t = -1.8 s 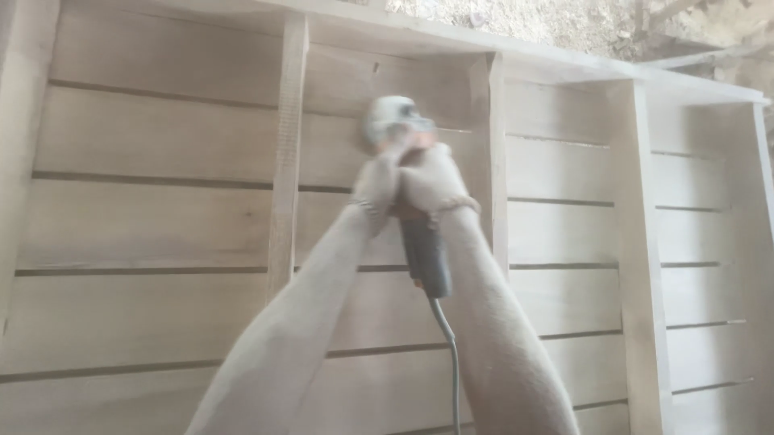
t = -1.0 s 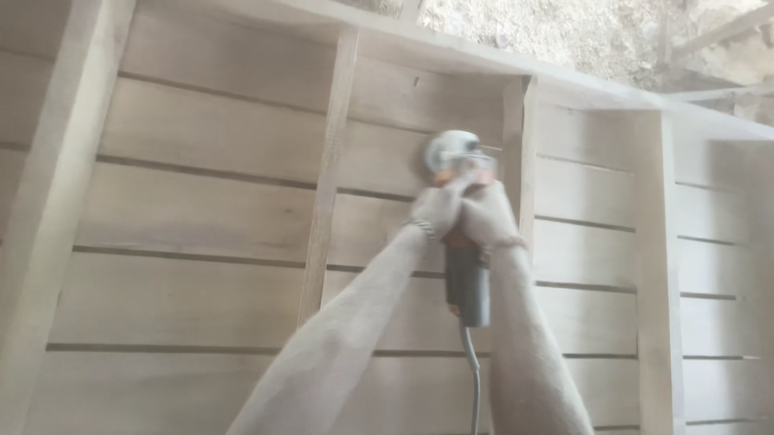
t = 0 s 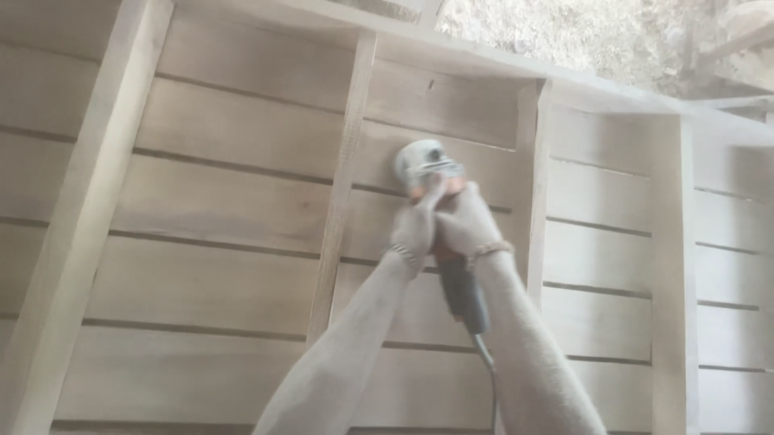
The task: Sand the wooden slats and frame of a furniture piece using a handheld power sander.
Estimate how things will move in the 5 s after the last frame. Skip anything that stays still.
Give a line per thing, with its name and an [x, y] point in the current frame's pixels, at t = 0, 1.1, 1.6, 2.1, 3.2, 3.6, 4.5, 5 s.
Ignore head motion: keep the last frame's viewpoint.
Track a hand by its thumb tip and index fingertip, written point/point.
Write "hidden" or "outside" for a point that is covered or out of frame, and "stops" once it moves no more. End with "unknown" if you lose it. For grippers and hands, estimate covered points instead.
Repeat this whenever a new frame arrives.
orange and grey corded power sander: [443, 217] [484, 169] [469, 173] [452, 184] [507, 185] [445, 157] [474, 227] outside
left hand: [438, 177]/[437, 196] [491, 119]/[459, 150] [476, 122]/[448, 151] [450, 134]/[436, 166] [528, 132]/[490, 162] [450, 108]/[453, 129] [480, 182]/[471, 196] [476, 421]/[476, 407]
right hand: [427, 204]/[431, 201] [465, 148]/[466, 144] [448, 151]/[446, 143] [429, 161]/[439, 158] [495, 161]/[495, 168] [429, 140]/[441, 146] [456, 206]/[459, 192] [452, 432]/[477, 407]

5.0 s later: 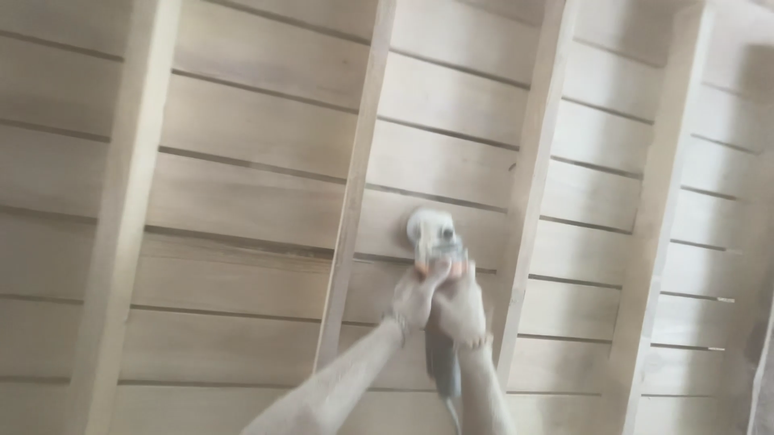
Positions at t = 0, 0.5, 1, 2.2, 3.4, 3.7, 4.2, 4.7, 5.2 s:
orange and grey corded power sander: [440, 288] outside outside [481, 326] [404, 303] [449, 316] [431, 305] [451, 309] [433, 298]
left hand: [445, 261]/[449, 262] outside outside [485, 313]/[482, 316] [402, 289]/[411, 289] [459, 305]/[458, 299] [435, 296]/[435, 292] [465, 288]/[458, 293] [443, 285]/[445, 286]
right hand: [427, 275]/[450, 263] outside outside [464, 325]/[496, 312] [392, 301]/[421, 295] [444, 304]/[460, 299] [423, 297]/[445, 293] [432, 302]/[459, 296] [430, 297]/[448, 290]

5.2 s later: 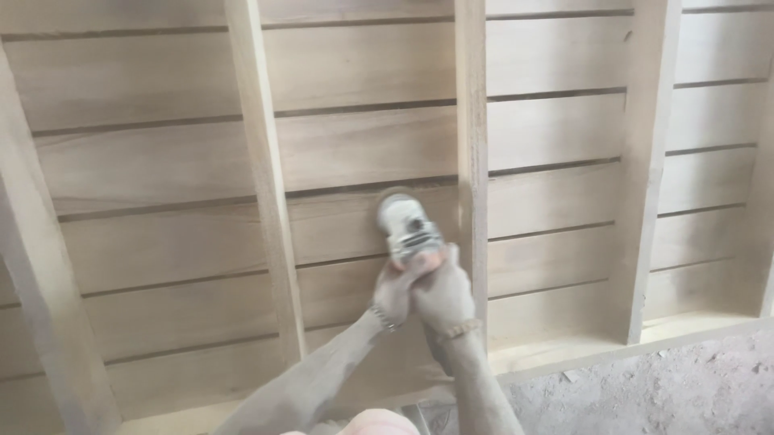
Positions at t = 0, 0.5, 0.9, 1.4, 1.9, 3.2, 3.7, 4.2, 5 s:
orange and grey corded power sander: [421, 268] [443, 270] [393, 275] [462, 284] [375, 267] [393, 244] [428, 252] [435, 270] [379, 231]
left hand: [427, 260]/[435, 251] [457, 260]/[447, 255] [398, 260]/[398, 250] [480, 273]/[465, 262] [368, 251]/[385, 245] [386, 236]/[400, 225] [432, 234]/[441, 231] [452, 253]/[453, 245] [368, 216]/[389, 204]
right hand: [417, 268]/[438, 256] [424, 266]/[437, 254] [389, 269]/[403, 253] [442, 270]/[451, 260] [359, 269]/[391, 255] [386, 250]/[407, 233] [420, 247]/[441, 239] [427, 260]/[440, 246] [375, 233]/[407, 205]

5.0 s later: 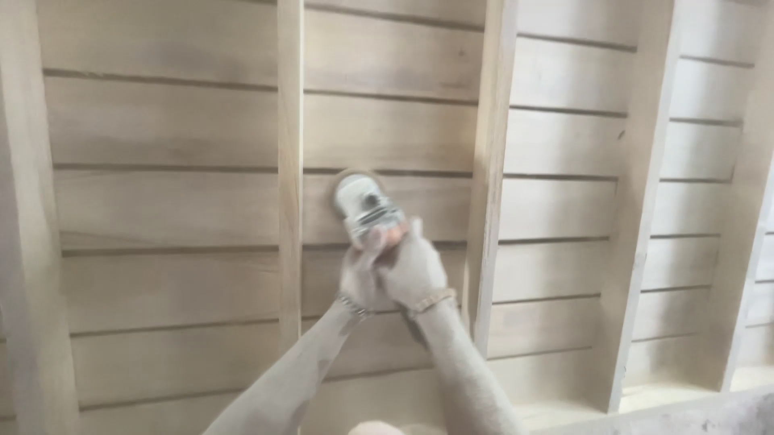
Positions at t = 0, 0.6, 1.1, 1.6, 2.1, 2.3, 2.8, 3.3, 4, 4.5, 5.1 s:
orange and grey corded power sander: [382, 248] [438, 267] [421, 247] [380, 250] [400, 265] [427, 268] [443, 257] [387, 234] [383, 270] [392, 197] [438, 203]
left hand: [376, 231]/[391, 223] [448, 248]/[441, 244] [422, 226]/[426, 226] [374, 223]/[393, 224] [402, 249]/[406, 244] [434, 252]/[429, 248] [453, 232]/[446, 238] [379, 207]/[393, 209] [382, 243]/[395, 248] [395, 175]/[401, 174] [446, 168]/[440, 181]
right hand: [378, 249]/[409, 225] [427, 260]/[451, 250] [413, 236]/[434, 229] [367, 246]/[402, 237] [398, 262]/[414, 250] [414, 261]/[429, 245] [427, 251]/[439, 241] [373, 231]/[408, 221] [368, 260]/[409, 245] [383, 193]/[413, 179] [424, 191]/[457, 191]

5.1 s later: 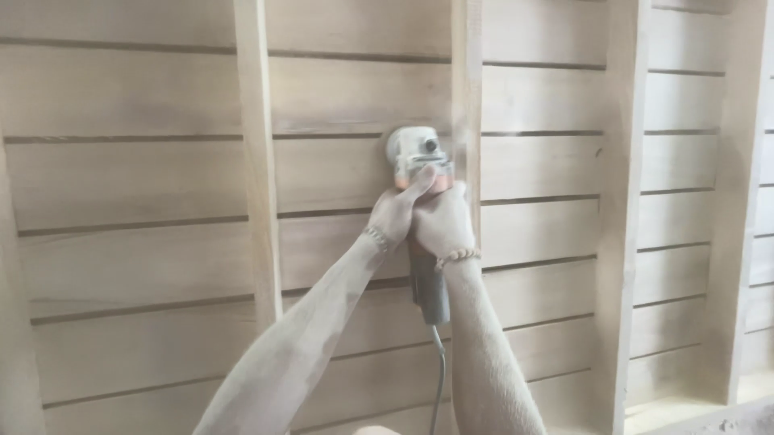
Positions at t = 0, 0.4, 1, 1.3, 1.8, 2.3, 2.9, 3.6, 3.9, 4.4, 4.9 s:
orange and grey corded power sander: [424, 208] [429, 253] [384, 232] [431, 255] [426, 234] [411, 188] [397, 178] [433, 195] [432, 185] [389, 175] [390, 157]
left hand: [429, 172]/[426, 189] [445, 227]/[435, 236] [378, 216]/[383, 218] [444, 229]/[438, 233] [433, 193]/[432, 210] [417, 152]/[407, 171] [395, 146]/[398, 168] [440, 163]/[441, 176] [424, 150]/[433, 159] [378, 137]/[394, 155] [382, 113]/[391, 139]
right hand: [410, 196]/[442, 196] [419, 243]/[433, 233] [389, 244]/[389, 231] [423, 239]/[449, 235] [416, 217]/[435, 211] [397, 174]/[419, 163] [377, 168]/[415, 164] [421, 193]/[456, 176] [415, 175]/[452, 166] [385, 169]/[401, 155] [361, 145]/[411, 140]

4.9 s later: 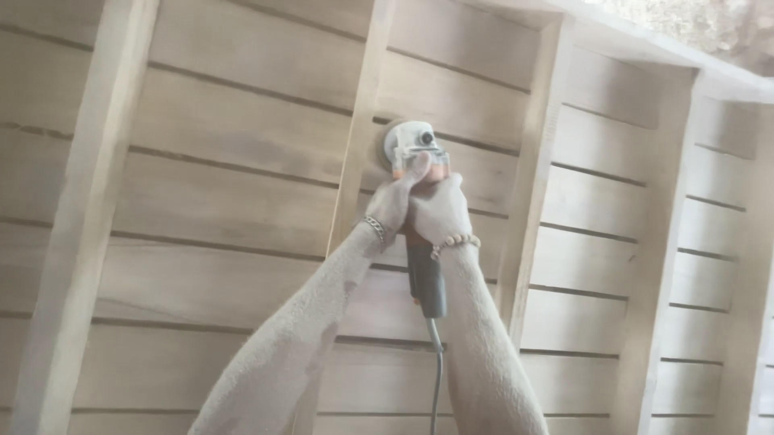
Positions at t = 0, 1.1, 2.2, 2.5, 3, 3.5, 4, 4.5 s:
orange and grey corded power sander: [421, 201] [474, 227] [460, 222] [458, 243] [422, 226] [461, 240] [438, 232] [408, 241]
left hand: [422, 161]/[420, 185] [485, 201]/[483, 209] [481, 190]/[447, 209] [486, 214]/[458, 232] [425, 190]/[424, 209] [474, 220]/[472, 240] [438, 204]/[434, 228] [412, 208]/[413, 217]
right hand: [398, 186]/[442, 189] [467, 207]/[471, 197] [457, 213]/[456, 213] [455, 231]/[453, 230] [410, 217]/[447, 212] [452, 238]/[457, 231] [430, 227]/[459, 223] [398, 235]/[433, 223]

